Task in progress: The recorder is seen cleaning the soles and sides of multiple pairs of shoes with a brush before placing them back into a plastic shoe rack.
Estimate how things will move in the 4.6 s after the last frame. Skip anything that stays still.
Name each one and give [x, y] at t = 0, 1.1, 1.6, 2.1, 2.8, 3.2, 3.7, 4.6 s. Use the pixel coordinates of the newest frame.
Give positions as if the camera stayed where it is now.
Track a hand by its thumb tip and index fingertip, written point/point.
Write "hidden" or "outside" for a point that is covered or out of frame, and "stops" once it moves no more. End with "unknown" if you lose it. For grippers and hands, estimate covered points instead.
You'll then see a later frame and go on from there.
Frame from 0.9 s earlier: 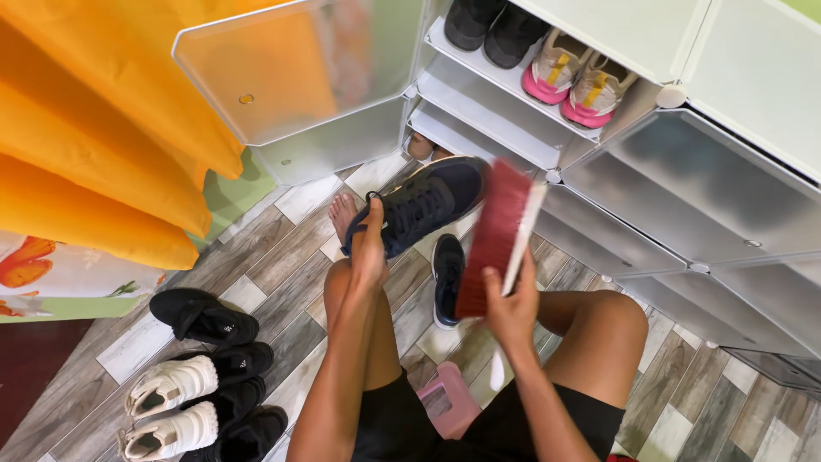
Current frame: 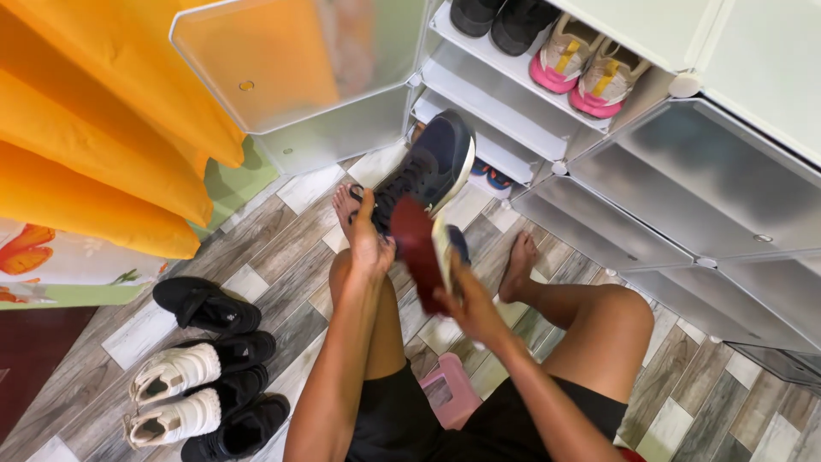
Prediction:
navy sneaker with white sole: [423, 173] [411, 174] [447, 204] [450, 208] [450, 208] [450, 202] [435, 192] [415, 190]
white hand brush with red bristles: [430, 263] [421, 253] [533, 238] [522, 247] [553, 214] [556, 209] [564, 217] [509, 245]
left hand: [365, 193]/[356, 183] [406, 216]/[405, 208] [438, 230]/[434, 227] [443, 216]/[433, 212] [425, 214]/[427, 209] [423, 214]/[425, 206] [423, 215]/[427, 210] [430, 225]/[422, 229]
right hand: [448, 281]/[459, 244] [463, 269]/[468, 236] [512, 243]/[524, 230] [518, 229]/[516, 228] [513, 240]/[533, 216] [510, 240]/[535, 212] [547, 230]/[553, 208] [504, 252]/[511, 218]

